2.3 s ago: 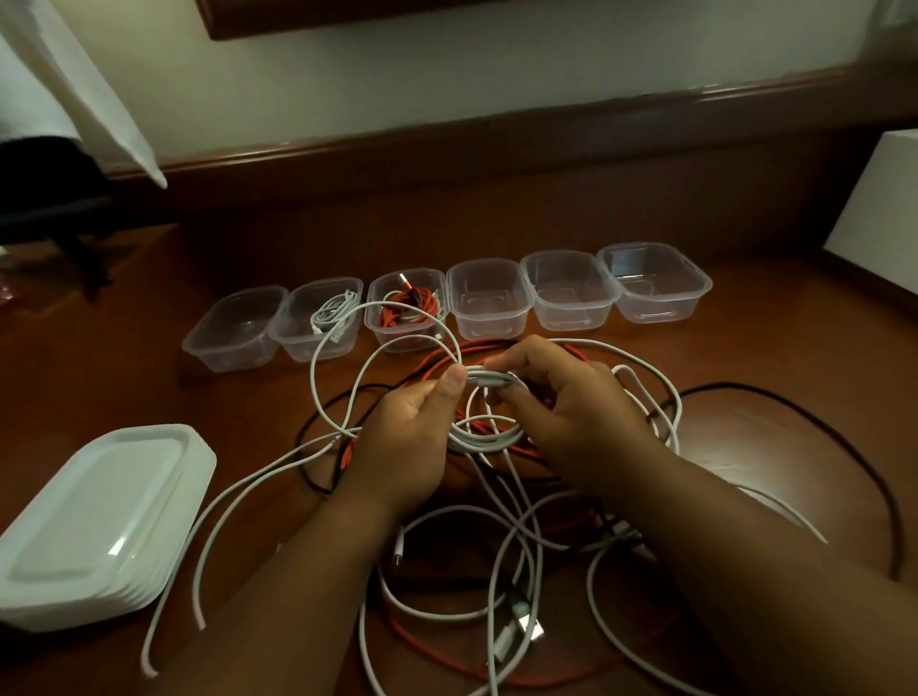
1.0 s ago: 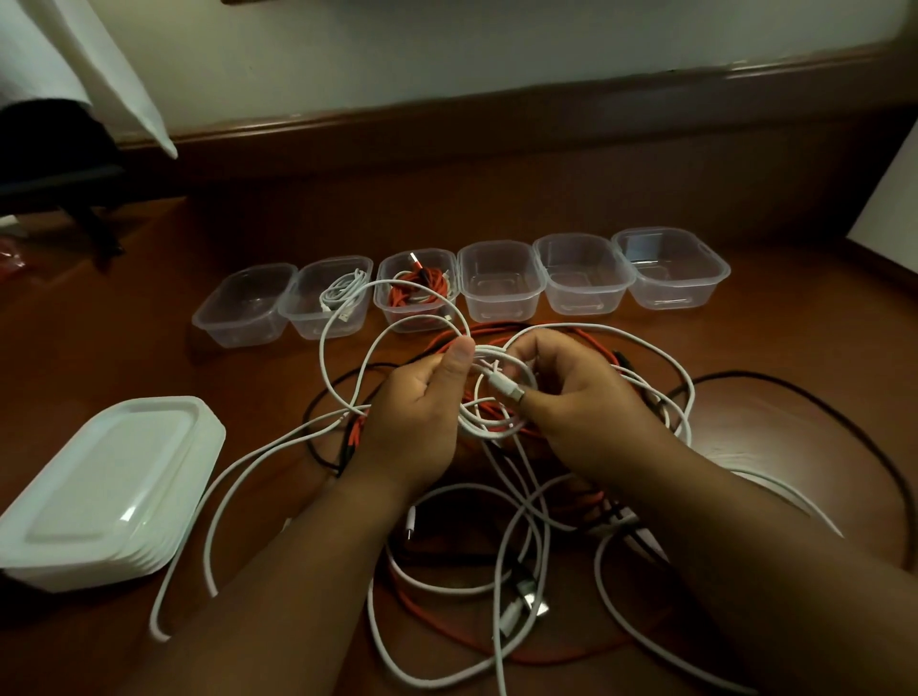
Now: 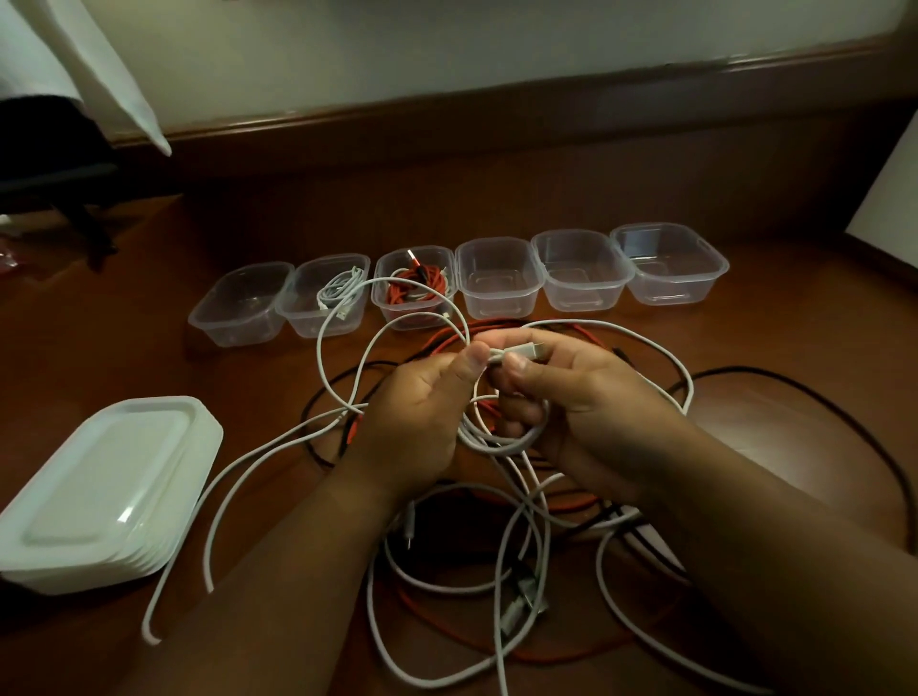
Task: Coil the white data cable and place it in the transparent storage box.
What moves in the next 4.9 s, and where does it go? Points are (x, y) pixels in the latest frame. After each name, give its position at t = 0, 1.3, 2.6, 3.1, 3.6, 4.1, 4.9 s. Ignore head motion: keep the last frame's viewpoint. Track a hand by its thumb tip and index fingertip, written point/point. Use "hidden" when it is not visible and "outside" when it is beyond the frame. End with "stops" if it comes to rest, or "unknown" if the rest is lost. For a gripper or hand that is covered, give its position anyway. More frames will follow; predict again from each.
white data cable: (502, 406) (524, 365) (516, 379) (521, 349) (516, 342) (493, 356) (488, 358)
left hand: (487, 334)/(506, 369) (504, 365)/(537, 362) (490, 418)/(512, 373) (476, 366)/(467, 380) (485, 362)/(504, 357) (463, 354)/(485, 351) (453, 344)/(440, 298)
right hand: (498, 359)/(463, 346) (538, 327)/(532, 319) (524, 330)/(518, 324) (552, 300)/(542, 309) (543, 319)/(542, 312) (519, 347)/(517, 330) (506, 361)/(499, 356)

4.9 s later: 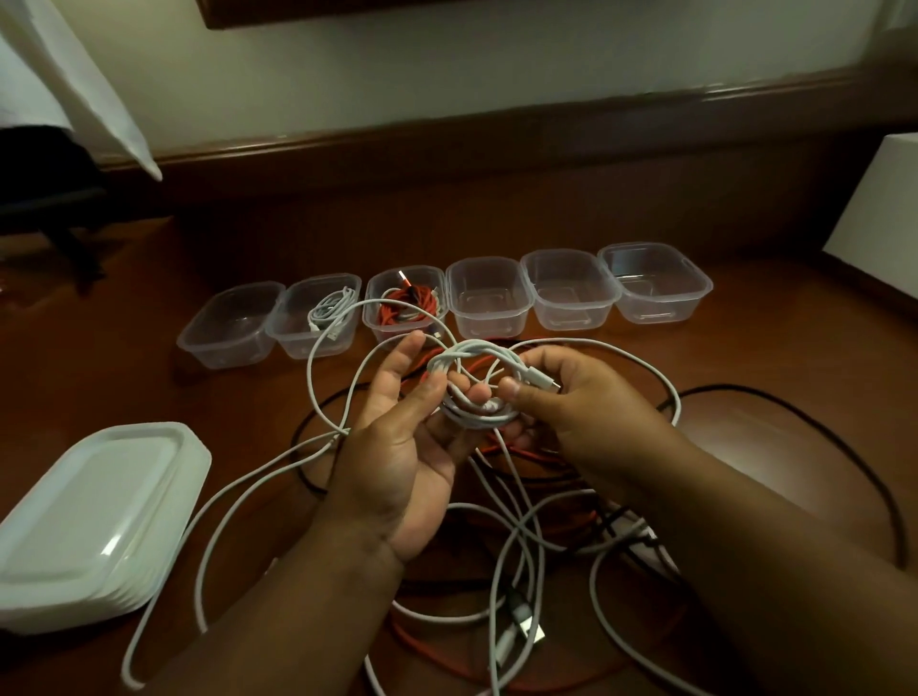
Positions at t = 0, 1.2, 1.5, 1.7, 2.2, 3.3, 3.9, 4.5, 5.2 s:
white data cable: (479, 382) (479, 401) (418, 364) (335, 335) (303, 294) (324, 328) (335, 329) (308, 329) (308, 329)
long white data cable: (316, 399) (316, 399) (316, 399) (316, 399) (316, 399) (316, 399) (316, 399) (269, 359) (104, 296)
left hand: (444, 370)/(431, 323) (459, 406)/(452, 342) (374, 365)/(388, 323) (285, 352)/(294, 320) (274, 290)/(280, 274) (324, 309)/(310, 299) (345, 312)/(350, 292) (279, 257)/(296, 286) outside/(153, 70)
right hand: (497, 385)/(490, 380) (498, 375)/(487, 403) (444, 341)/(426, 355) (378, 317)/(365, 336) (386, 427)/(396, 376) (381, 431)/(392, 377) (381, 430)/(390, 378) (409, 397)/(380, 352) (412, 317)/(424, 308)

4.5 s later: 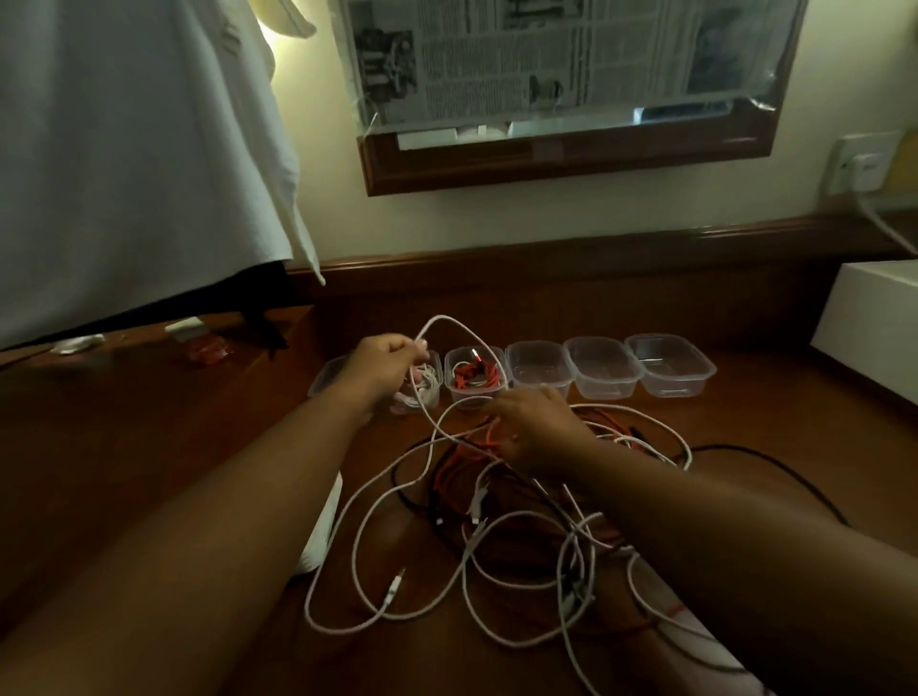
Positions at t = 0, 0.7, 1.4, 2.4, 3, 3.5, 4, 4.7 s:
long white data cable: (426, 402) (483, 358) (633, 276) (486, 377) (645, 253) (575, 359) (563, 367) (676, 318)
left hand: (420, 341)/(427, 360) (442, 244)/(452, 282) (517, 374)/(469, 307) (395, 303)/(426, 297) (577, 456)/(560, 443) (554, 345)/(527, 358) (538, 332)/(543, 306) (583, 407)/(561, 384)
right hand: (496, 436)/(474, 405) (530, 379)/(534, 375) (628, 276)/(597, 311) (485, 446)/(484, 459) (642, 261)/(629, 288) (581, 367)/(600, 360) (548, 436)/(560, 448) (618, 339)/(609, 347)

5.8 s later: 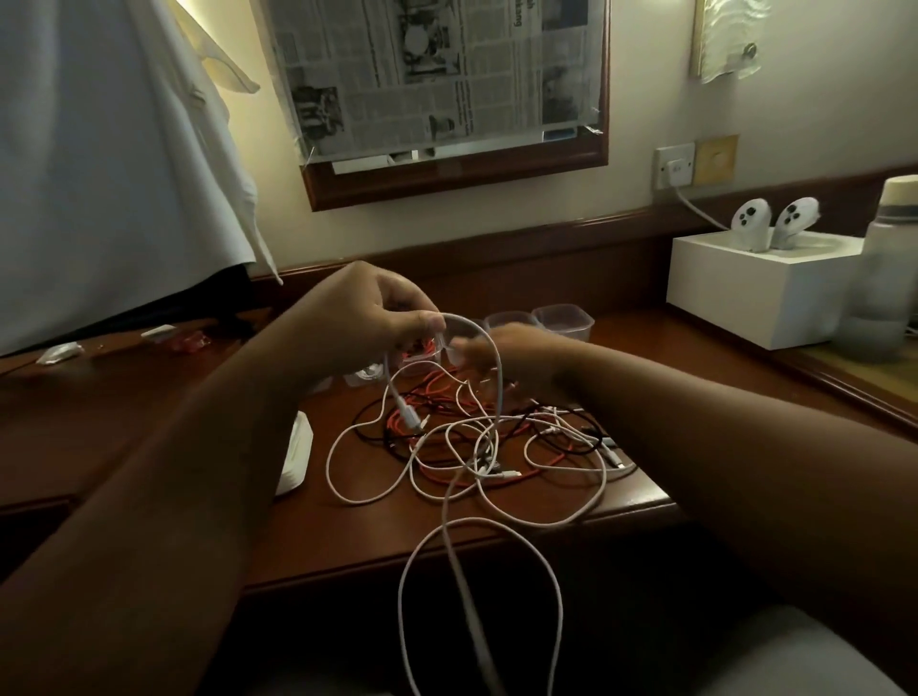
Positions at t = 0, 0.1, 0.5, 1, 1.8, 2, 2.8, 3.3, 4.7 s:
long white data cable: (473, 481) (482, 481) (459, 499) (472, 492) (466, 386) (471, 354) (438, 362) (433, 304) (474, 308)
left hand: (445, 316)/(445, 327) (433, 312)/(439, 317) (439, 306)/(454, 303) (500, 377)/(519, 397) (463, 323)/(495, 340) (458, 327)/(472, 346) (425, 339)/(433, 347) (436, 352)/(455, 354) (463, 341)/(482, 352)
right hand: (452, 346)/(459, 373) (490, 293)/(487, 317) (443, 347)/(440, 354) (476, 225)/(453, 242) (463, 325)/(462, 365) (451, 313)/(455, 344) (418, 311)/(455, 374) (396, 270)/(389, 299) (460, 246)/(412, 253)

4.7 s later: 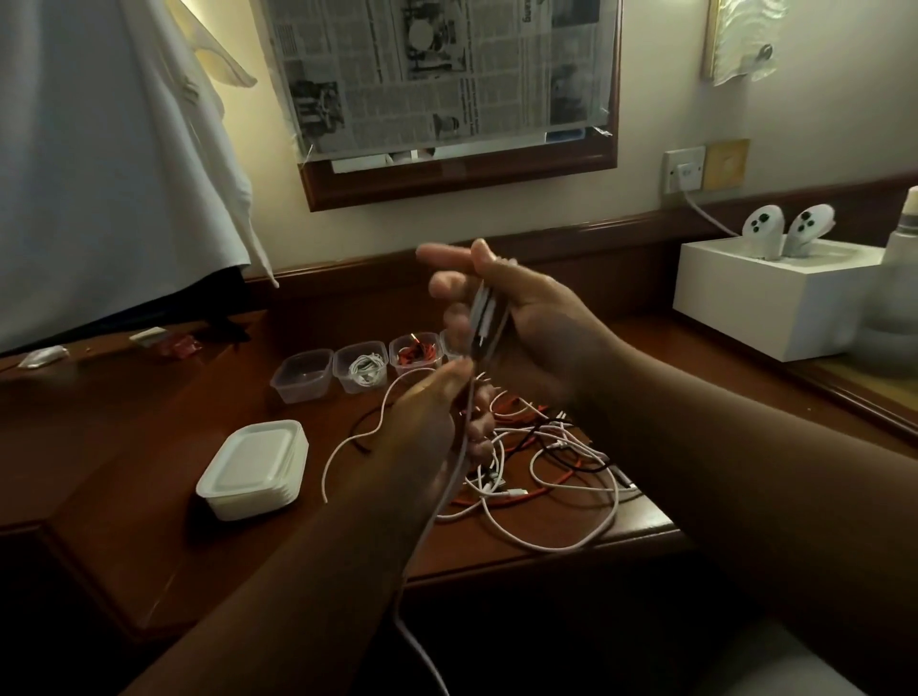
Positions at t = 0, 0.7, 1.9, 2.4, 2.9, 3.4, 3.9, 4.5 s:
long white data cable: (485, 323) (477, 344) (481, 419) (474, 375) (499, 352) (515, 438) (449, 411) (474, 361)
left hand: (471, 357)/(492, 369) (457, 348)/(476, 361) (447, 345)/(490, 368) (450, 367)/(491, 364) (464, 436)/(473, 432) (488, 429)/(490, 421) (437, 376)/(447, 398) (463, 336)/(467, 353)
right hand: (471, 256)/(418, 262) (458, 286)/(461, 331) (443, 340)/(483, 385) (452, 309)/(443, 374) (447, 388)/(447, 381) (442, 416)/(484, 473) (463, 373)/(424, 380) (472, 307)/(464, 316)

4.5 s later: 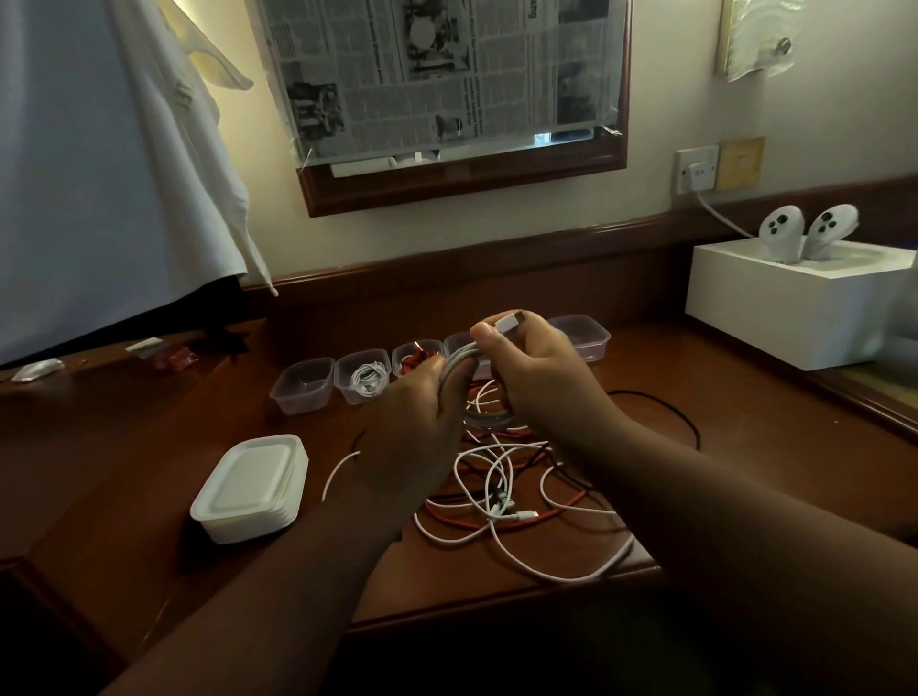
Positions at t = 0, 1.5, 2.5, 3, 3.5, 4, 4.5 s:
long white data cable: (480, 382) (502, 362) (493, 375) (498, 371) (514, 361) (492, 364) (490, 371)
left hand: (468, 357)/(473, 372) (493, 365)/(492, 348) (484, 380)/(497, 363) (499, 384)/(491, 365) (493, 374)/(512, 374) (460, 362)/(482, 364) (470, 354)/(494, 361)
right hand: (478, 324)/(469, 334) (514, 334)/(507, 342) (495, 347)/(496, 351) (500, 344)/(497, 351) (531, 335)/(523, 338) (515, 341)/(496, 347) (495, 357)/(486, 376)

